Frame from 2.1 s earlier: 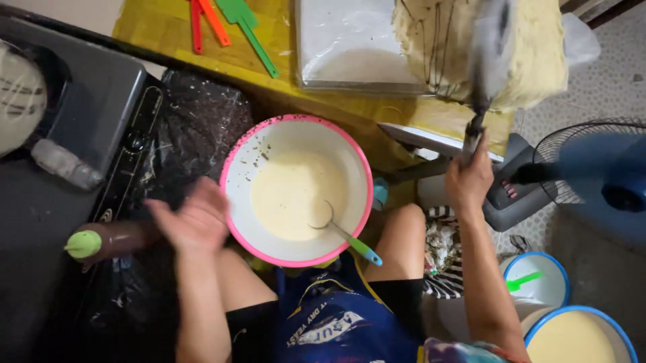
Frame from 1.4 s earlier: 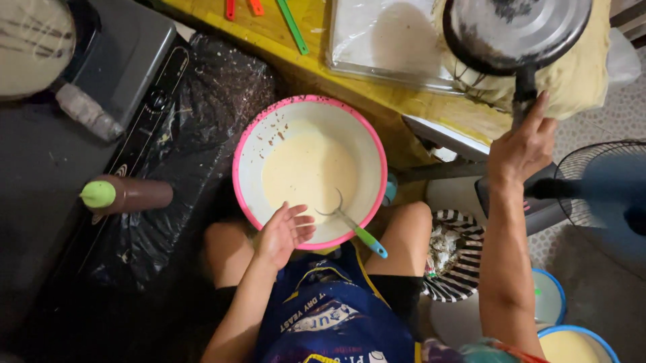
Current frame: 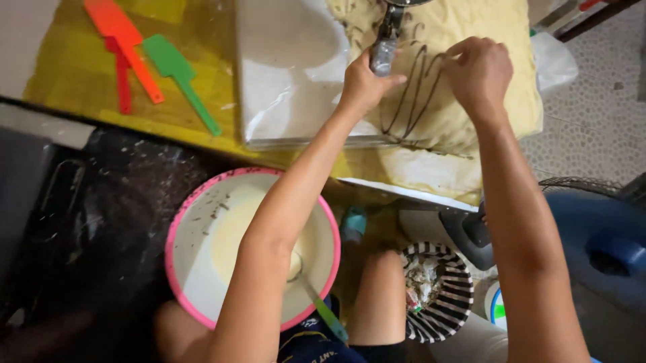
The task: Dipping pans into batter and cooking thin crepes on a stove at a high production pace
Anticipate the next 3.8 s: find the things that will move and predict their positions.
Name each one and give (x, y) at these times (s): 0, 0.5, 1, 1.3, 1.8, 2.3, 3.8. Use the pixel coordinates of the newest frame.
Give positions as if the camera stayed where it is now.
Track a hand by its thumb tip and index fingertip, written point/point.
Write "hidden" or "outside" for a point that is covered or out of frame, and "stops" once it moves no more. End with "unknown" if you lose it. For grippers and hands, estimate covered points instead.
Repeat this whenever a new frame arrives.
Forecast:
black crepe pan with wrapped handle: (399, 8) (424, 18) (413, 35) (331, 55) outside (171, 301) (77, 348)
ladle with green handle: (313, 294) (313, 294) (313, 294) (313, 294) (313, 294) (313, 294) (295, 250)
chocolate squeeze bottle with green cap: (51, 340) (51, 340) (51, 340) (51, 340) (51, 340) (194, 312) hidden
thin crepe with chocolate zigzag: (424, 96) (421, 116) (412, 93) stops
left hand: (400, 82)/(391, 54) (398, 99)/(398, 64) (419, 65)/(410, 24) (355, 128)/(340, 112) outside outside outside
right hand: (454, 62)/(450, 55) (443, 110)/(449, 91) (474, 87)/(479, 72) (443, 128)/(461, 105) (155, 314)/(136, 254) (230, 296)/(227, 243) (293, 258)/(278, 238)

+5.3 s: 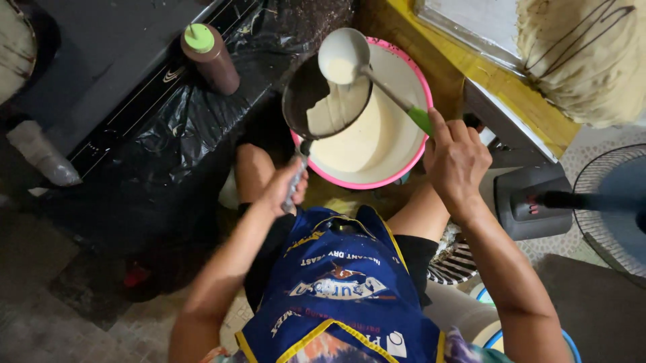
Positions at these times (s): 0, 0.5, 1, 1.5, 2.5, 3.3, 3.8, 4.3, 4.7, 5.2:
black crepe pan with wrapped handle: (326, 98) (374, 102) (387, 118) (363, 112) (354, 114) (70, 36) (6, 55) (5, 59) (4, 62) (3, 67)
black crepe pan with wrapped handle: (14, 50) (14, 50) (14, 50) (14, 50) (14, 50) outside (398, 47) (578, 68) (619, 56) (195, 35)
ladle with green handle: (384, 89) (389, 126) (431, 114) (431, 135) (373, 176) stops
chocolate squeeze bottle with green cap: (212, 58) (212, 58) (212, 58) (212, 58) (212, 58) (212, 58) (212, 58) (212, 58) (212, 58) (235, 63)
left hand: (299, 158)/(304, 175) (342, 151)/(338, 170) (340, 178)/(332, 187) (323, 169)/(305, 171) (304, 173)/(302, 175) (125, 132)/(142, 141) (16, 160)/(43, 143) (157, 155)/(116, 132) (199, 136)/(159, 113) (307, 180)/(283, 148)
right hand: (434, 135)/(431, 110) (433, 175)/(436, 149) (456, 176)/(463, 152) (452, 179)/(458, 165) (317, 185)/(315, 166) outside (441, 167)/(410, 135) (529, 141)/(562, 132) (545, 144)/(592, 118) (276, 158)/(280, 178)

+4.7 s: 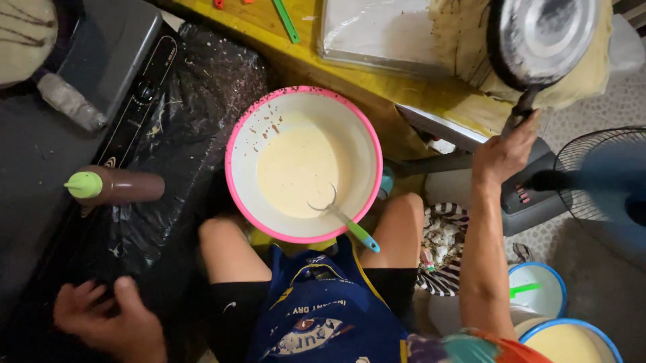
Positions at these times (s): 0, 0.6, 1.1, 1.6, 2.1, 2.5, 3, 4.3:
black crepe pan with wrapped handle: (545, 38) (112, 163) (122, 254) (327, 195) (291, 181) outside (276, 186) (286, 167)
ladle with green handle: (346, 219) (346, 219) (346, 219) (346, 219) (346, 219) (353, 210) (361, 201) (318, 188)
chocolate squeeze bottle with green cap: (117, 187) (137, 188) (154, 189) (351, 236) (350, 200) (104, 208) (132, 205) (132, 205)
left hand: (126, 281)/(71, 284) (251, 282)/(219, 256) (186, 342)/(185, 352) (309, 278)/(301, 284) (274, 280)/(274, 285) outside (270, 284)/(264, 301) (276, 247)/(289, 260)
right hand: (501, 144)/(536, 113) (214, 269)/(231, 278) (162, 195)/(177, 146) (354, 246)/(357, 205) (342, 208)/(371, 161) (134, 217)/(123, 169) (396, 205)/(395, 205) (391, 204)/(373, 182)

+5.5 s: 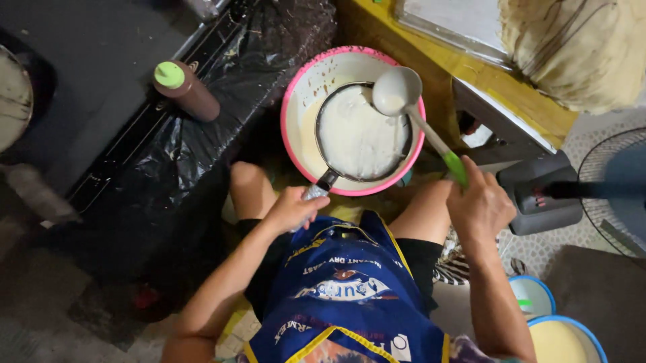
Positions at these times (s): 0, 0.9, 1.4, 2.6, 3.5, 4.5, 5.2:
black crepe pan with wrapped handle: (364, 132) (351, 137) (322, 122) outside outside hidden hidden
black crepe pan with wrapped handle: hidden hidden hidden outside outside (147, 154) (337, 148)
ladle with green handle: (424, 126) (381, 184) (373, 191) stops
chocolate squeeze bottle with green cap: (188, 91) (188, 91) (188, 91) (188, 91) (188, 91) (236, 87) (399, 165)
left hand: (328, 200)/(315, 208) (294, 188)/(281, 192) (289, 188)/(280, 190) outside (306, 153)/(308, 143) (198, 241)/(203, 253) (314, 216)/(312, 227)
right hand: (458, 184)/(466, 158) (411, 204)/(405, 201) (366, 166)/(370, 150) (515, 28)/(501, 22) outside (228, 80)/(254, 57) (391, 171)/(410, 147)

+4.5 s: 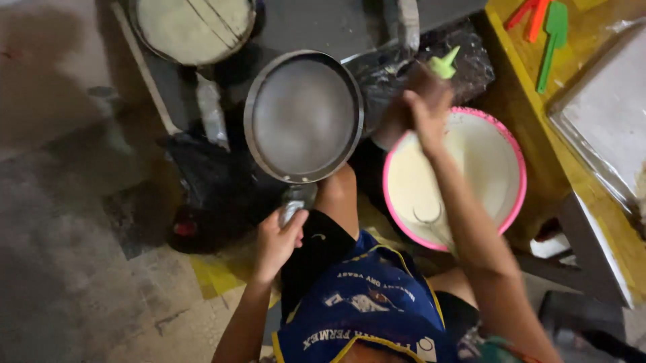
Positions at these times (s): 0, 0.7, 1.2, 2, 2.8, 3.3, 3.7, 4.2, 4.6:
black crepe pan with wrapped handle: (304, 116) (461, 195) (266, 83) (429, 179) (459, 154) (455, 162) (487, 148) (452, 183) (427, 172)
ladle with green handle: (439, 230) (439, 230) (439, 230) (467, 224) (514, 192) (528, 178) (507, 204) (498, 217) (488, 224)
chocolate squeeze bottle with green cap: (414, 101) (527, 245) (416, 104) (392, 91) stops
left hand: (305, 213)/(301, 224) (408, 243)/(396, 249) (291, 211)/(292, 207) (380, 220)/(363, 225) (414, 184)/(399, 196) (414, 207)/(414, 225) (434, 211)/(427, 223) (405, 218)/(384, 215) (382, 220)/(367, 217)
right hand: (405, 90)/(435, 81) (506, 242)/(531, 229) (389, 123)/(418, 90) (493, 250)/(494, 250) (549, 260)/(565, 237) (556, 247)/(580, 226) (551, 283)/(566, 262) (513, 261)/(521, 254) (503, 266)/(511, 254)

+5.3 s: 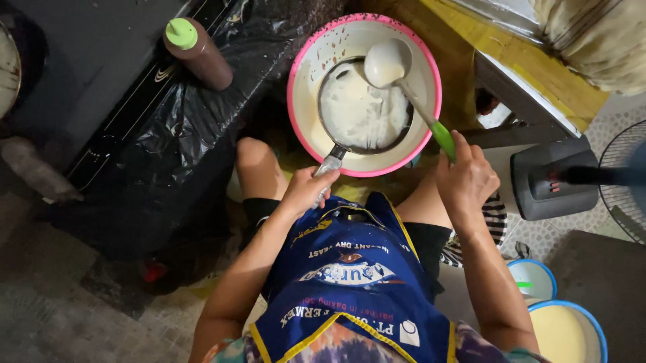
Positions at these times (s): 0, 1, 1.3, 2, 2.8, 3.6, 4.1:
black crepe pan with wrapped handle: (8, 71) (8, 71) (8, 71) (8, 71) outside outside outside
black crepe pan with wrapped handle: (364, 107) (339, 101) (343, 96) (359, 110) (169, 19) outside hidden
ladle with green handle: (413, 99) (404, 111) (413, 122) (387, 160) hidden (393, 180) (393, 180)
left hand: (337, 172)/(331, 182) (309, 170)/(293, 169) (307, 166)/(290, 157) (308, 165)/(301, 151) (200, 151)/(196, 154) (9, 210)/(32, 184) unknown
right hand: (443, 154)/(455, 132) (423, 164)/(438, 146) (424, 169)/(440, 154) (416, 177)/(413, 186) outside (481, 91)/(457, 87) outside

